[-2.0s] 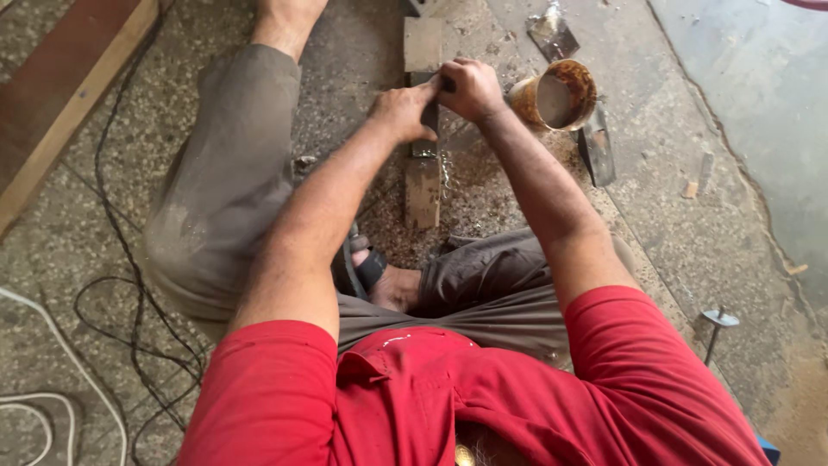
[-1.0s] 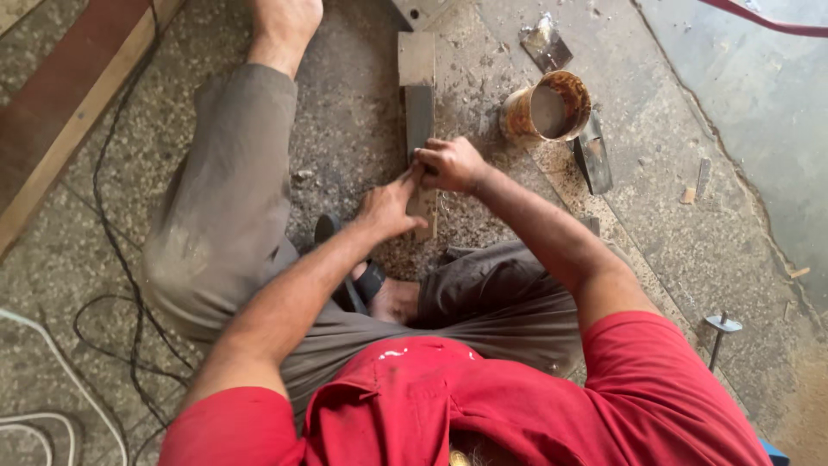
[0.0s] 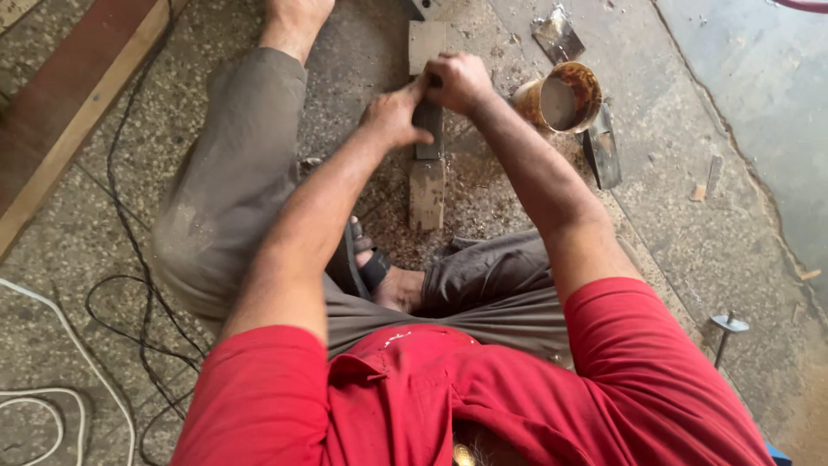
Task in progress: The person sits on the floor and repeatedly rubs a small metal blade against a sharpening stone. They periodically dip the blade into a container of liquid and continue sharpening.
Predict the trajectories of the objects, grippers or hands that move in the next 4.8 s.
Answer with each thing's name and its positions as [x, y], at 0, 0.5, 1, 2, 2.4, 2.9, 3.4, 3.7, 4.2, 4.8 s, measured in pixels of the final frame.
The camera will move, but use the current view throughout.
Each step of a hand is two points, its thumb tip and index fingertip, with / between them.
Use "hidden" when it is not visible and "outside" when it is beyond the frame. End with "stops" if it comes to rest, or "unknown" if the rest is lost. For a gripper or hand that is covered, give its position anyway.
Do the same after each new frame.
small flat metal blade: [432, 80] [425, 138] [430, 134] [429, 88] [429, 90] [428, 155] [440, 109] [430, 144] [442, 98] [437, 139]
left hand: [430, 160]/[424, 96] [429, 177]/[420, 109] [435, 182]/[421, 113] [433, 165]/[420, 99] [434, 169]/[423, 101] [437, 188]/[422, 118] [437, 173]/[428, 106] [430, 191]/[423, 117] [436, 170]/[433, 104] [438, 177]/[431, 109]
right hand: [424, 99]/[431, 93] [422, 120]/[424, 112] [428, 127]/[427, 113] [425, 102]/[432, 97] [427, 104]/[430, 95] [423, 129]/[424, 119] [436, 127]/[429, 108] [432, 122]/[429, 108] [435, 111]/[439, 106] [438, 113]/[442, 109]

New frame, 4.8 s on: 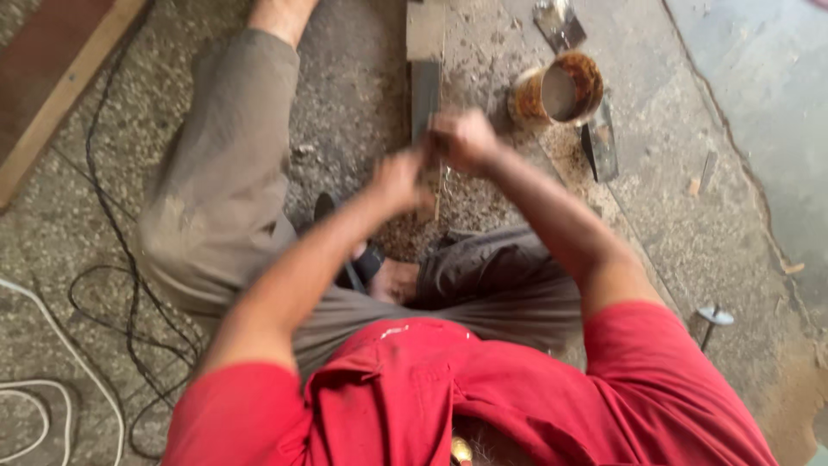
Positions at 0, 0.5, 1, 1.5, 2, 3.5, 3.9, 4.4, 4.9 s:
small flat metal blade: [435, 142] [431, 145] [432, 93] [427, 94] [428, 141] [437, 100] [436, 99] [434, 150] [441, 96]
left hand: [434, 181]/[429, 112] [435, 185]/[429, 118] [425, 171]/[420, 111] [424, 168]/[419, 97] [433, 185]/[422, 114] [438, 161]/[433, 92] [437, 156]/[433, 85] [439, 176]/[429, 107] [440, 166]/[430, 96]
right hand: [436, 116]/[441, 113] [431, 119]/[435, 114] [420, 113]/[427, 107] [423, 107]/[427, 97] [425, 119]/[427, 111] [430, 95]/[438, 94] [435, 90]/[442, 91] [431, 110]/[435, 114] [432, 104]/[437, 100]

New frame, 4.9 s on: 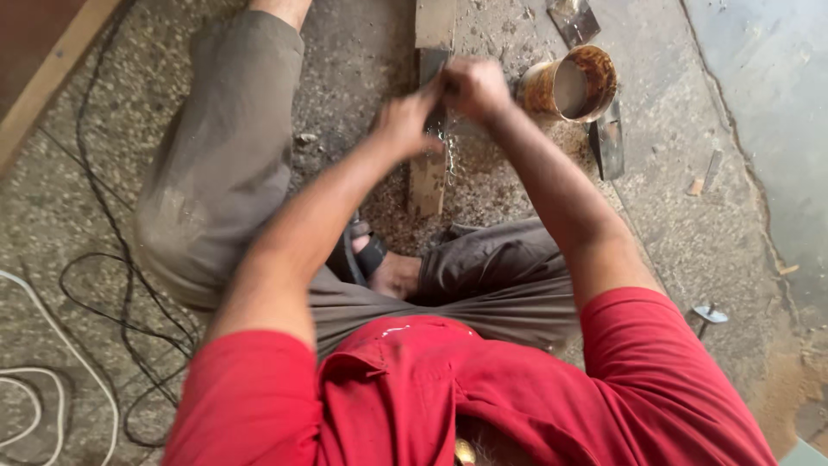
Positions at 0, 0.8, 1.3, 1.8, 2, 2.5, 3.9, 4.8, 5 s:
small flat metal blade: [446, 87] [447, 86] [450, 67] [436, 130] [453, 84] [455, 69] [437, 121] [446, 80] [431, 153]
left hand: [444, 159]/[435, 86] [441, 163]/[436, 90] [442, 159]/[436, 82] [442, 173]/[435, 105] [441, 160]/[439, 89] [441, 148]/[444, 82] [435, 172]/[433, 106] [424, 156]/[431, 94] [427, 179]/[430, 121]
right hand: [437, 95]/[443, 91] [436, 102]/[442, 97] [439, 84]/[446, 81] [437, 115]/[441, 107] [440, 103]/[445, 98] [443, 93]/[449, 89] [436, 111]/[443, 112] [434, 104]/[440, 101] [429, 112]/[434, 116]

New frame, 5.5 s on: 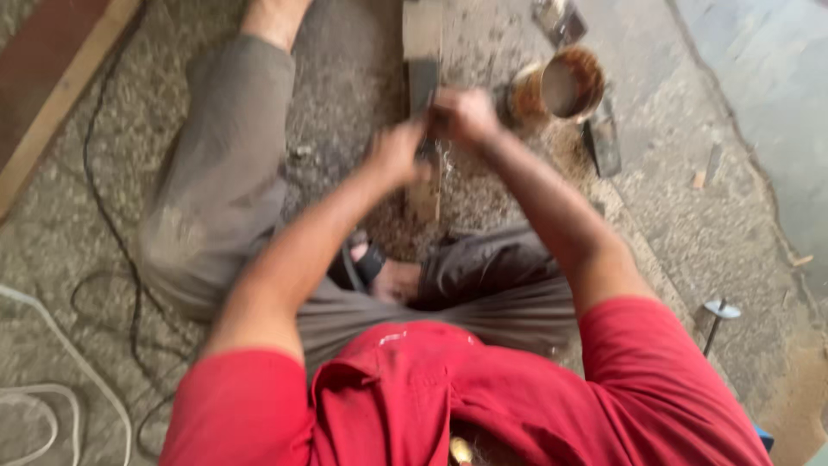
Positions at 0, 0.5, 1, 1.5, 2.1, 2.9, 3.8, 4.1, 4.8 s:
small flat metal blade: [436, 116] [442, 83] [436, 127] [435, 155] [447, 74] [444, 90] [487, 150] [485, 148] [500, 150]
left hand: [433, 177]/[430, 115] [431, 164]/[430, 94] [433, 178]/[429, 111] [436, 193]/[427, 126] [438, 158]/[436, 92] [436, 147]/[445, 93] [477, 138]/[481, 137] [476, 137]/[478, 131] [476, 141]/[471, 144]
right hand: [432, 124]/[437, 117] [435, 110]/[439, 103] [434, 119]/[437, 113] [434, 133]/[435, 124] [440, 100]/[445, 99] [441, 108]/[451, 96] [511, 143]/[480, 143] [503, 139]/[474, 142] [504, 156]/[490, 151]

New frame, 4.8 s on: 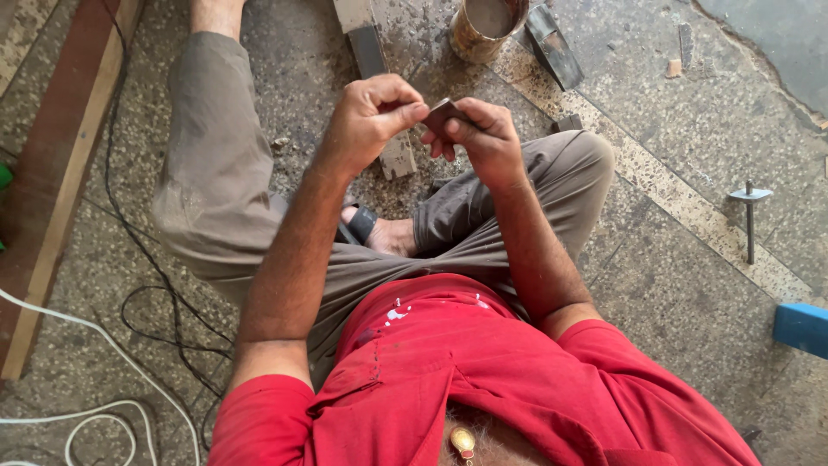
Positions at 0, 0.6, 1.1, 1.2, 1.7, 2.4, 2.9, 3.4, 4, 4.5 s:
small flat metal blade: [444, 118] [504, 6] [497, 33] [482, 60] [392, 106] [389, 114] [382, 128] [392, 127] [380, 61] [381, 85]
left hand: [417, 113]/[414, 117] [383, 114]/[381, 101] [385, 108]/[388, 100] [402, 103]/[404, 85] [385, 112]/[381, 107] [402, 160]/[386, 109] [397, 165]/[383, 107] [401, 163]/[379, 103] [394, 143]/[376, 79] [396, 152]/[378, 89]
right hand: [449, 123]/[435, 121] [521, 8]/[526, 10] [513, 13]/[500, 26] [499, 45]/[479, 55] [407, 103]/[398, 93] [394, 131]/[382, 107] [380, 116]/[377, 103] [377, 101]/[381, 96] [376, 91]/[377, 80] [379, 102]/[377, 87]

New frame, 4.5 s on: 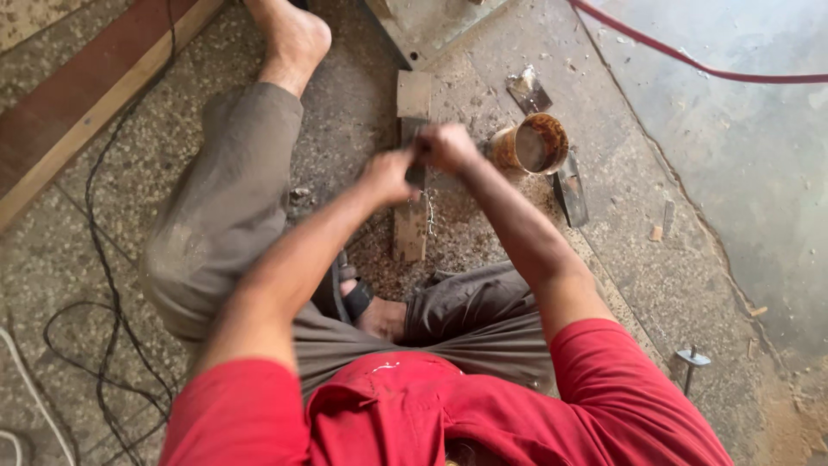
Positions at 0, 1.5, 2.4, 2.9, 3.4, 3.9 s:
small flat metal blade: [422, 148] [428, 141] [431, 133] [424, 159] [424, 188] [431, 149]

